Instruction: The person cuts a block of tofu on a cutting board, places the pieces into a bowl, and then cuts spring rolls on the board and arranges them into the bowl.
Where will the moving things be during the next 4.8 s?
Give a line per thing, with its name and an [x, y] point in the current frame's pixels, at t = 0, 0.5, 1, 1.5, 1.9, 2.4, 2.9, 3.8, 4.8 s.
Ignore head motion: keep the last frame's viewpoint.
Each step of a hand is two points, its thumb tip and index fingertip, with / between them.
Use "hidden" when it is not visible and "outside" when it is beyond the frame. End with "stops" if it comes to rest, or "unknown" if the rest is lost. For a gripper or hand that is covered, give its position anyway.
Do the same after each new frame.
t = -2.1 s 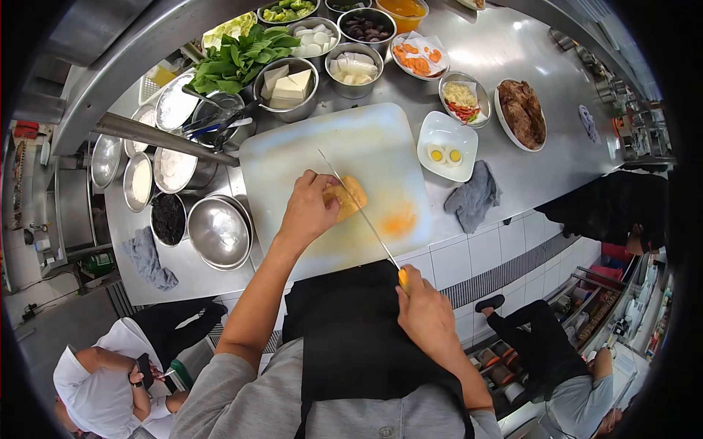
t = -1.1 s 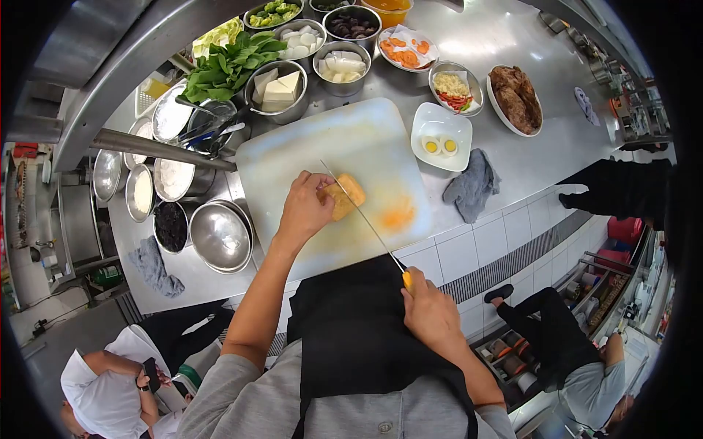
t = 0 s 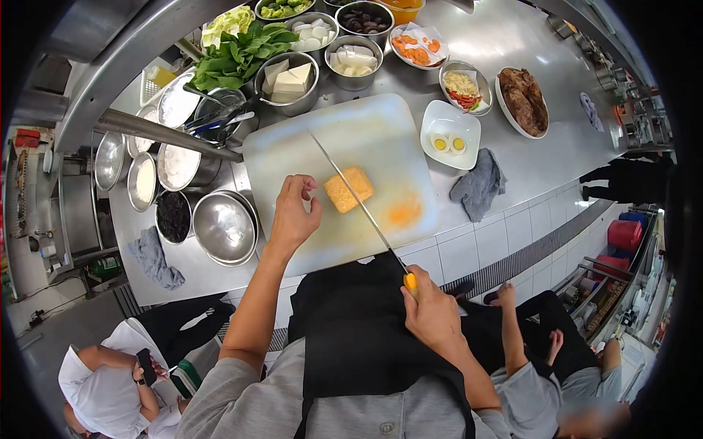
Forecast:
long knife with yellow handle: [373, 224] [369, 232] [351, 205] [349, 205] [350, 206] [364, 227] [365, 216] [426, 219] [409, 208]
left hand: [314, 200]/[313, 185] [326, 194]/[325, 179] [328, 194]/[327, 178] [328, 192]/[327, 177] [327, 192]/[326, 176] [326, 192]/[326, 175] [319, 196]/[317, 175] [366, 218]/[352, 169] [161, 284]/[147, 272]
right hand: [404, 291]/[413, 268] [398, 296]/[407, 273] [379, 265]/[387, 246] [375, 263]/[385, 244] [375, 262]/[385, 244] [389, 286]/[400, 266] [391, 280]/[401, 258] [437, 284]/[447, 264] [430, 266]/[435, 251]

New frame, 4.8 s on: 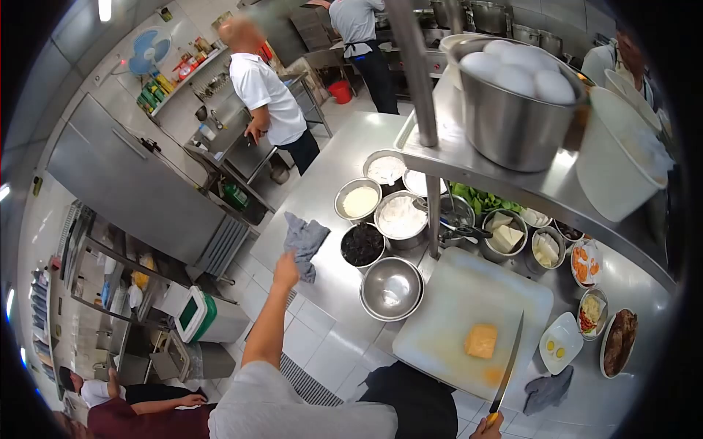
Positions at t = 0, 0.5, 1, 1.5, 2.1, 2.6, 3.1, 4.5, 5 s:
long knife with yellow handle: [506, 375] [498, 367] [494, 374] [490, 376] [490, 362] [491, 359] [483, 370] [480, 372] [484, 349]
left hand: [296, 267]/[295, 250] [306, 255]/[305, 245] [419, 322]/[428, 315] [470, 353]/[490, 323] [474, 351]/[489, 328] [473, 349]/[490, 326] [474, 350]/[491, 327] [466, 347]/[479, 321] [468, 346]/[480, 324]
right hand: [485, 420]/[495, 414] [467, 416]/[481, 410] [460, 414]/[475, 411] [458, 423]/[475, 416] [466, 406]/[480, 399] [467, 405]/[477, 403] [458, 411]/[472, 406] [454, 420]/[470, 413] [460, 396]/[474, 392]

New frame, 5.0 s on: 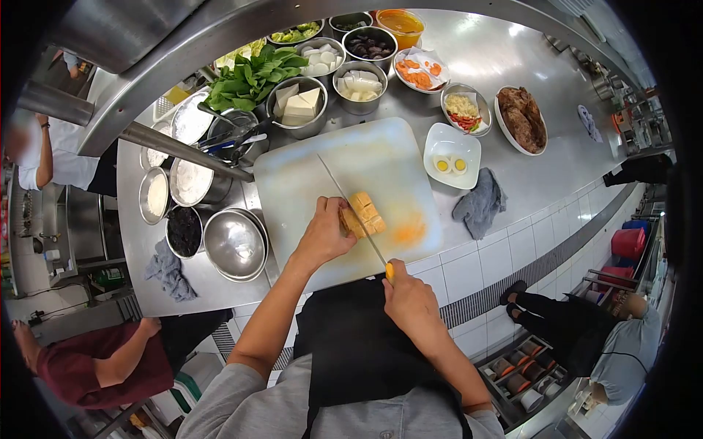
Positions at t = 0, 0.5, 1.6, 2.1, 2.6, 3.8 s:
long knife with yellow handle: [365, 228] [368, 235] [378, 258] [370, 222] [338, 164] [320, 164]
left hand: [352, 233]/[343, 205] [352, 231]/[343, 204] [355, 234]/[344, 204] [356, 237]/[341, 200] [365, 261]/[341, 217] [359, 235]/[352, 188]
right hand: [387, 287]/[398, 271] [391, 289]/[401, 272] [398, 315]/[410, 294] [393, 282]/[401, 258] [385, 178]/[373, 154] [381, 228]/[368, 189]

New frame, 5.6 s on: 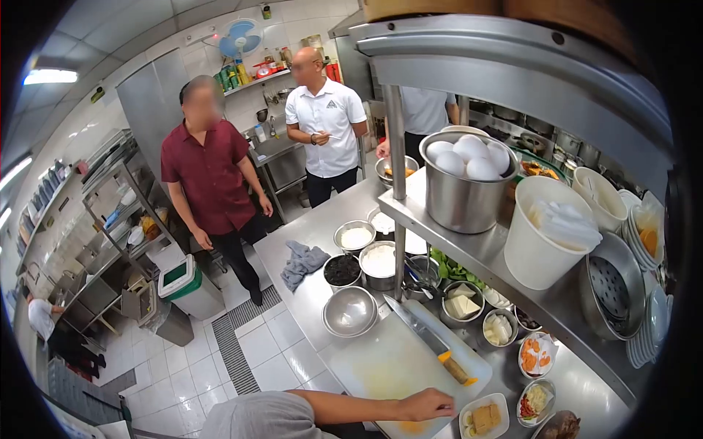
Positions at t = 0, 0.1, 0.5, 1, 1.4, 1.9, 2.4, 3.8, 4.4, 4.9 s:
golden fried tofu block: [485, 417] [485, 417] [485, 417] [390, 349] [323, 213] [357, 208] stops
white square bowl with egg halves: [484, 417] [484, 417] [485, 425] [374, 336] [317, 209] [353, 206] stops
gray cloth: outside outside outside outside outside outside outside outside outside [347, 424]

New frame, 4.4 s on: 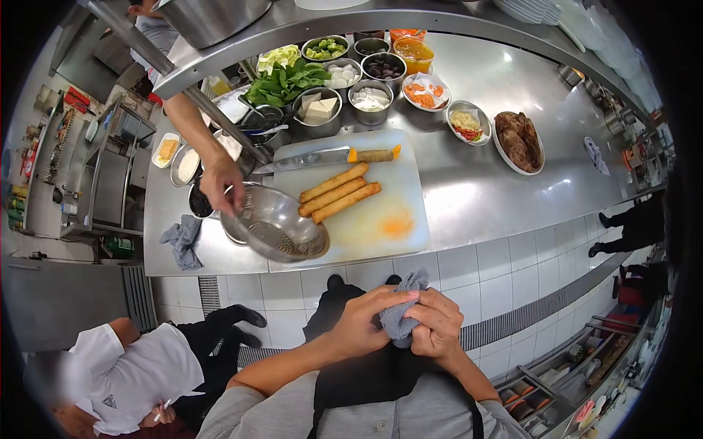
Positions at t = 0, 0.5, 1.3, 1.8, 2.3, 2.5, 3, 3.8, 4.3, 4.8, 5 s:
long knife with yellow handle: [331, 157] [331, 157] [326, 159] [358, 155] [405, 210] [404, 208] [398, 209] [390, 212] [397, 215] [395, 220] [406, 230]
gray cloth: [403, 308] [372, 286] [186, 233] [194, 240] stops
left hand: [398, 323]/[413, 290] [373, 290]/[364, 267] [210, 236]/[200, 226] [309, 224]/[298, 197] [321, 216]/[300, 191] [340, 214]/[324, 172] [345, 209]/[336, 160] [317, 191]/[304, 174] [318, 196]/[298, 174] [311, 185]/[297, 168] [316, 191]/[298, 171]
right hand: [415, 319]/[404, 309] [385, 293]/[379, 282] [358, 156]/[346, 138] [396, 169]/[385, 151] [415, 239]/[419, 234] [412, 240]/[418, 228] [409, 250]/[415, 234] [394, 255]/[402, 238] [397, 258]/[407, 243] [396, 264]/[406, 248] [408, 275]/[418, 259]

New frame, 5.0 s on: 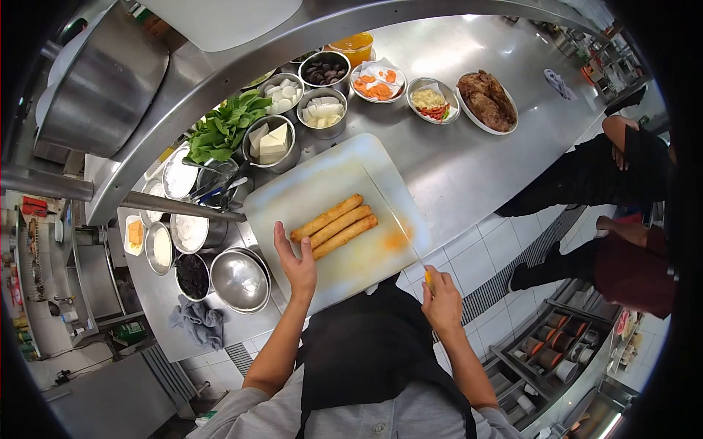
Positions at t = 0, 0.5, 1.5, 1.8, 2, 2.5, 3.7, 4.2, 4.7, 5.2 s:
long knife with yellow handle: [408, 240] [419, 267] [358, 262] [355, 261] [353, 261] [355, 260] [422, 242] [418, 238] [415, 235] [412, 232]
left hand: [303, 238]/[276, 223] [308, 238]/[280, 223] [340, 180]/[341, 153] [364, 191]/[369, 168] [368, 192]/[371, 169] [364, 197]/[369, 175] [345, 273]/[328, 248] unknown
right hand: [426, 287]/[430, 268] [439, 310]/[440, 292] [379, 309]/[384, 289] [372, 309]/[377, 289] [369, 311]/[375, 288] [376, 302]/[377, 288] [422, 283]/[422, 266] unknown

